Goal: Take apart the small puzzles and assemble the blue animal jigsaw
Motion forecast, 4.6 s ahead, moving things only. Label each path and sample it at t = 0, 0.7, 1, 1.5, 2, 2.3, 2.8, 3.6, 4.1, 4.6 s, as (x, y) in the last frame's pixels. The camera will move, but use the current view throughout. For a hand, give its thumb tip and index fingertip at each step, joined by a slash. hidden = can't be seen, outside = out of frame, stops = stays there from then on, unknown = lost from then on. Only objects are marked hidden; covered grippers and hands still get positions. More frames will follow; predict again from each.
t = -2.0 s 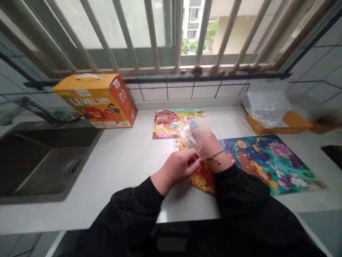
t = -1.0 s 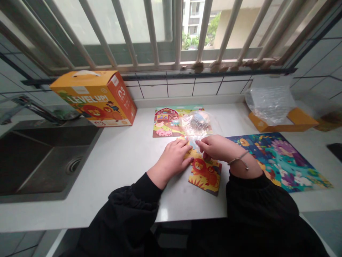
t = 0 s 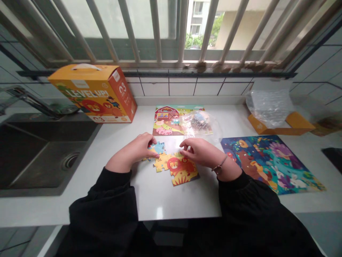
yellow lion puzzle: (175, 165) (174, 160) (174, 153) (173, 151) (174, 150) (178, 152) (176, 150) (178, 151) (182, 155) (181, 157)
left hand: (158, 157)/(155, 146) (163, 141)/(155, 134) (162, 133)/(156, 129) (159, 130)/(153, 127) (169, 139)/(168, 134) (175, 145)/(175, 139) (169, 139)/(169, 133) (177, 140)/(177, 136) (182, 146)/(180, 132) (171, 159)/(167, 147)
right hand: (181, 152)/(181, 149) (183, 166)/(185, 152) (181, 155)/(181, 147) (179, 150)/(179, 148) (177, 146)/(180, 143) (176, 145)/(182, 134) (176, 148)/(182, 146) (178, 141)/(184, 139) (179, 136)/(183, 137) (176, 142)/(179, 143)

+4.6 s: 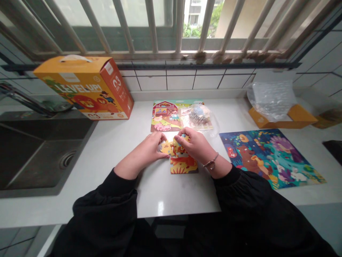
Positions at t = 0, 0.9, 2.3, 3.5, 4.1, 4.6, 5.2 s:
yellow lion puzzle: (180, 153) (186, 137) (178, 136) (194, 128) (184, 135) hidden hidden
clear plastic bag with puzzle pieces: (199, 116) (199, 116) (199, 116) (200, 127) (200, 133) (197, 134) (186, 128)
left hand: (170, 155)/(166, 144) (183, 181)/(182, 162) (176, 138)/(172, 129) (205, 149)/(203, 152) (192, 140)/(186, 129) (189, 145)/(190, 132) (182, 134)/(179, 127)
right hand: (175, 138)/(179, 139) (185, 124)/(190, 134) (176, 135)/(179, 132) (193, 123)/(192, 120) (189, 129)/(190, 132) (188, 132)/(189, 134) (183, 139)/(183, 121)

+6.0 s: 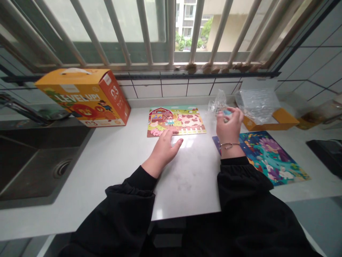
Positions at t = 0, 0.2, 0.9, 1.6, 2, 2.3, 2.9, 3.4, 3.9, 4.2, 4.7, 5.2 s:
clear plastic bag with puzzle pieces: (205, 116) (212, 112) stops
empty clear plastic bag: (259, 106) (258, 105) (232, 95) (212, 111) (201, 120) (192, 126) (155, 116) stops
blue animal jigsaw: (262, 156) (262, 156) (262, 156) (262, 156) (262, 156) (262, 156) (262, 156) (252, 160) (213, 167) (183, 172) (167, 170) (170, 169)
left hand: (181, 140)/(179, 134) (180, 140)/(179, 136) (169, 130)/(169, 131) (171, 130)/(170, 133) (171, 130)/(171, 133) (172, 127)/(170, 128) (167, 131)/(163, 124) (171, 132)/(171, 132) (172, 135)/(168, 129) (156, 132)/(154, 130) (156, 145)/(150, 142) (158, 152)/(153, 141)

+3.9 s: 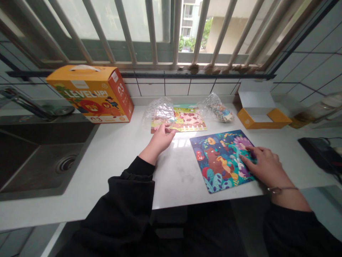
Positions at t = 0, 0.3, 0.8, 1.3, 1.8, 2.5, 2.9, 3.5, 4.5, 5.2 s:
blue animal jigsaw: (213, 160) (186, 164) (174, 162) (175, 162) (175, 162) (175, 162) (175, 165) (176, 161) (176, 158) (176, 156)
left hand: (174, 131)/(170, 126) (160, 128)/(157, 127) (159, 140)/(154, 138) (161, 147)/(156, 137) (162, 148)/(156, 140) (166, 142)/(158, 139) (155, 127)/(150, 135) (156, 129)/(157, 130) (159, 134)/(155, 133) (159, 133)/(154, 131)

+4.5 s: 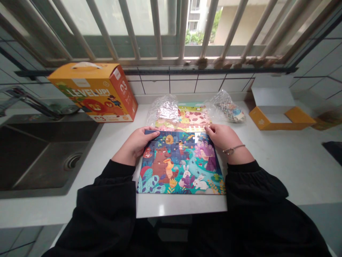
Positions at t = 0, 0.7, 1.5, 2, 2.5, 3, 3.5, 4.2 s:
blue animal jigsaw: (180, 161) (180, 161) (181, 163) (181, 163) (180, 162) (180, 165) (181, 166) (185, 171)
left hand: (162, 135)/(158, 133) (162, 134)/(158, 132) (166, 134)/(161, 131) (167, 135)/(165, 135) (167, 135)/(164, 132) (170, 139)/(166, 137) (166, 135)/(164, 134) (183, 137)/(185, 135)
right hand: (205, 128)/(209, 136) (201, 123)/(210, 134) (192, 127)/(198, 133) (195, 124)/(196, 130) (190, 127)/(199, 136) (189, 128)/(196, 137) (183, 134)/(191, 141) (189, 126)/(192, 135)

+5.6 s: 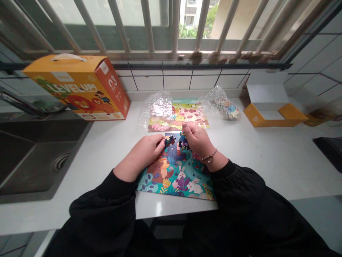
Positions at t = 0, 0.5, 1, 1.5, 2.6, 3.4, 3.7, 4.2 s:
bunch of blue jigsaw pieces: (184, 141) (185, 140) (182, 143) (182, 142) (184, 137) (181, 139) (190, 136) (186, 140)
left hand: (166, 142)/(163, 149) (176, 147)/(175, 141) (169, 140)/(170, 131) (170, 142)/(167, 137) (180, 141)/(179, 132) (175, 137)/(180, 127) (178, 143)/(176, 135) (178, 143)/(176, 136)
right hand: (183, 124)/(188, 137) (185, 122)/(190, 137) (179, 125)/(186, 136) (179, 127)/(186, 138) (186, 120)/(189, 133) (182, 121)/(185, 133) (190, 120)/(194, 134) (185, 123)/(190, 136)

